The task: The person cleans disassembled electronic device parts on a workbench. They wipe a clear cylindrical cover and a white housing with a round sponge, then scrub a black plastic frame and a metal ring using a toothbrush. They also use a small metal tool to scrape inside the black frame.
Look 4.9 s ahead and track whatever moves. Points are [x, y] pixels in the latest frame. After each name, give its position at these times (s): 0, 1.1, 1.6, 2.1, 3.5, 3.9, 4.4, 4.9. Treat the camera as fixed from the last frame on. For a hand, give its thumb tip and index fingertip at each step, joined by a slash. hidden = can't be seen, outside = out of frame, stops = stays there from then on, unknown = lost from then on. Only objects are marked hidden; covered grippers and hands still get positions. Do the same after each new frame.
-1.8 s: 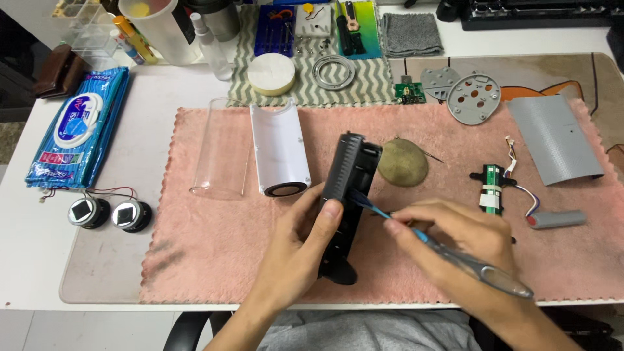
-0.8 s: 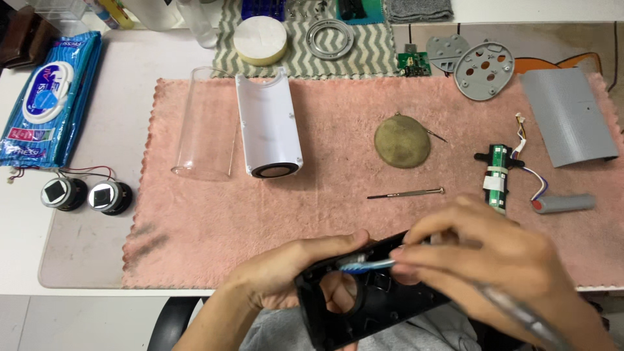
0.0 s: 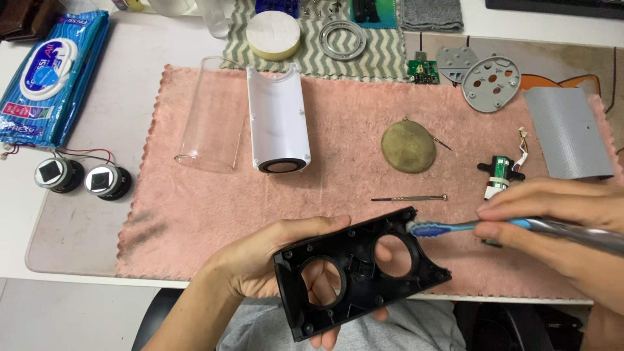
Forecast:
black plastic frame: [359, 271] [363, 275] [369, 277] [384, 229] [353, 198] [358, 209] [361, 215] [364, 225]
blue and silver toothbrush: [531, 225] [507, 257] [505, 270] [494, 248] [458, 255] [474, 260] [448, 273] [465, 266]
left hand: [346, 226]/[377, 285] [351, 233]/[369, 278] [362, 241]/[395, 222] [359, 226]/[379, 183] [331, 225]/[364, 189] [345, 212]/[371, 207] [352, 211]/[364, 231] [355, 214]/[371, 235]
right hand: [475, 228]/[477, 217] [462, 259]/[460, 259] [451, 259]/[462, 264] [448, 243]/[448, 232] [425, 275]/[418, 255] [419, 256]/[424, 251] [400, 253]/[410, 258] [403, 245]/[413, 248]

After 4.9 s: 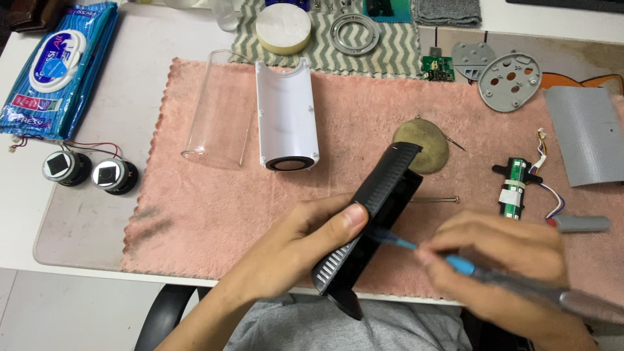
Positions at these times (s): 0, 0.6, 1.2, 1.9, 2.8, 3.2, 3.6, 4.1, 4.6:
black plastic frame: [372, 226] [362, 225] [355, 219] [328, 204] [351, 242] [348, 234] [351, 237] [364, 246] [349, 229]
blue and silver toothbrush: [478, 272] [514, 245] [541, 230] [506, 267] [478, 303] [476, 274] [468, 301] [477, 288] [487, 267]
left hand: [363, 215]/[379, 237] [341, 194]/[337, 247] [315, 173]/[393, 213] [358, 231]/[337, 217] [324, 187]/[393, 242] [319, 182]/[389, 227] [322, 182]/[390, 228] [347, 196]/[387, 230] [324, 171]/[376, 187]
right hand: [412, 248]/[422, 251] [455, 226]/[467, 221] [502, 203]/[515, 202] [479, 270]/[469, 252] [432, 315]/[414, 295] [426, 297]/[418, 281] [421, 290]/[415, 276] [437, 270]/[430, 261] [433, 249]/[430, 237]

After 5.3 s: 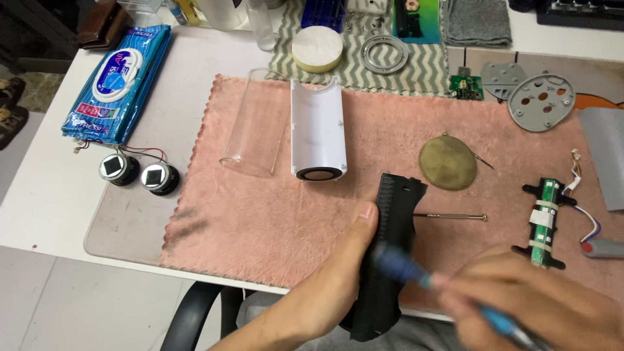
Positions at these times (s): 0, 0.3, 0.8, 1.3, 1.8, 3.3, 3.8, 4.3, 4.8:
black plastic frame: [388, 253] [387, 264] [393, 276] [385, 250] [390, 224] [354, 281] [400, 320] outside outside
blue and silver toothbrush: [483, 312] [492, 322] [529, 282] [565, 238] [568, 288] [427, 199] [410, 197] stops
small metal scraping tool: [478, 157] [478, 157] [478, 157] [478, 157] [478, 157] [478, 157] [478, 152] [462, 240] outside
left hand: [369, 210]/[398, 237] [376, 217]/[403, 208] [365, 217]/[433, 254] [357, 196]/[430, 208] [402, 282]/[400, 176] [383, 306]/[382, 251] [408, 326]/[433, 306] outside/[427, 344] outside/[405, 329]
right hand: [433, 306]/[419, 303] [439, 317]/[436, 328] [461, 255]/[451, 247] [499, 206]/[488, 193] [509, 258]/[500, 244] [439, 197]/[402, 162] [475, 159]/[475, 146] [529, 165]/[531, 149] outside

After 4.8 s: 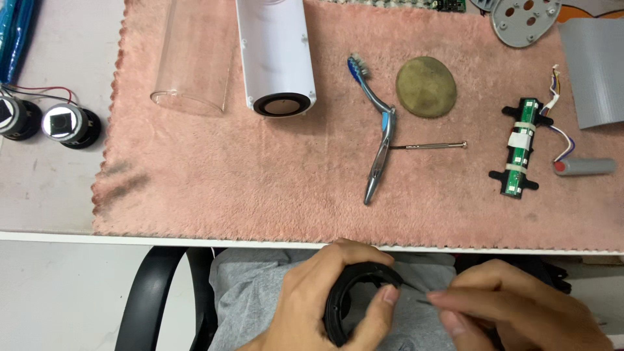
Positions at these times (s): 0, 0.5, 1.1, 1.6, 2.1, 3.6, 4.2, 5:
black plastic frame: [353, 297] [363, 300] [361, 301] [362, 301] [368, 307] [372, 313] [375, 315] [374, 308]
small metal scraping tool: [421, 291] [412, 284] [409, 281] [408, 281] [404, 285] [399, 299] [402, 302] [406, 296]
left hand: [396, 296]/[389, 267] [421, 324]/[396, 263] [418, 320]/[397, 265] [416, 318]/[398, 265] [407, 314]/[403, 272] [394, 326]/[419, 294] [400, 327]/[422, 295] [391, 324]/[425, 293]
right hand: [446, 310]/[420, 295] [437, 293]/[416, 285] [430, 290]/[413, 283] [432, 296]/[412, 282] [428, 294]/[409, 290] [423, 304]/[407, 307] [430, 303]/[409, 304] [433, 301]/[411, 304]

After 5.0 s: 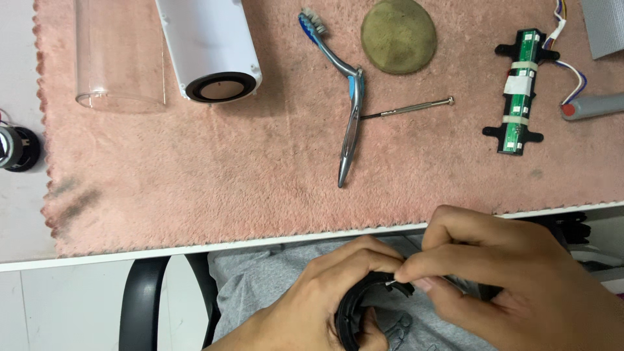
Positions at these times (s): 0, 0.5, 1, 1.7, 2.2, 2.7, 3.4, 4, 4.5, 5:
black plastic frame: [355, 302] [358, 302] [351, 290] [324, 307] [325, 298] [326, 300] [326, 297] [328, 294] [327, 291] [320, 282]
small metal scraping tool: [393, 282] [381, 284] [430, 240] [397, 286] [376, 316] [375, 312] [375, 308] [362, 313] [356, 309] [343, 301]
left hand: [374, 317]/[409, 281] [379, 316]/[413, 284] [410, 321]/[406, 256] [356, 318]/[342, 264] [387, 312]/[333, 248] [376, 303]/[345, 255] [380, 297]/[343, 256] [382, 296]/[345, 256] [382, 287]/[339, 254] [384, 286]/[337, 253]
right hand: [424, 282]/[401, 288] [418, 282]/[392, 290] [459, 241]/[437, 241] [426, 284]/[388, 279] [397, 322]/[382, 323] [400, 332]/[372, 314] [400, 320]/[393, 313] [388, 322]/[362, 315] [384, 303]/[360, 309] [383, 300]/[351, 301]

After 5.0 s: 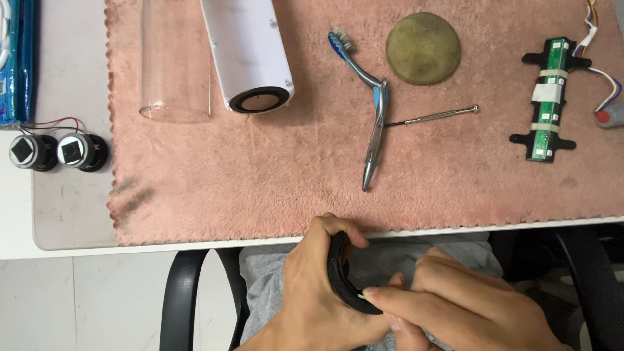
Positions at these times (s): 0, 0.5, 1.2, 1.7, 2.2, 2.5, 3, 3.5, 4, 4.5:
black plastic frame: [342, 279] [344, 278] [343, 275] [342, 272] [345, 274] [344, 274] [344, 291] [348, 291] [349, 289] [347, 286]
small metal scraping tool: [364, 296] [375, 298] hidden hidden [373, 294] [373, 293] [417, 307] [405, 315] [375, 306] [379, 307]
left hand: [404, 286]/[358, 252] [404, 284]/[358, 251] [401, 288]/[359, 250] [406, 285]/[358, 248] [405, 285]/[359, 251] [416, 288]/[357, 249] [418, 313]/[351, 258] [411, 305]/[358, 255] [411, 297]/[360, 255] [412, 290]/[354, 256]
right hand: [402, 298]/[371, 297] [403, 303]/[375, 297] [394, 306]/[370, 292] [398, 292]/[371, 292] [404, 303]/[379, 293] [406, 294]/[378, 289] [417, 319]/[383, 309] [413, 309]/[390, 306] [405, 306]/[379, 304] [405, 309]/[380, 306]

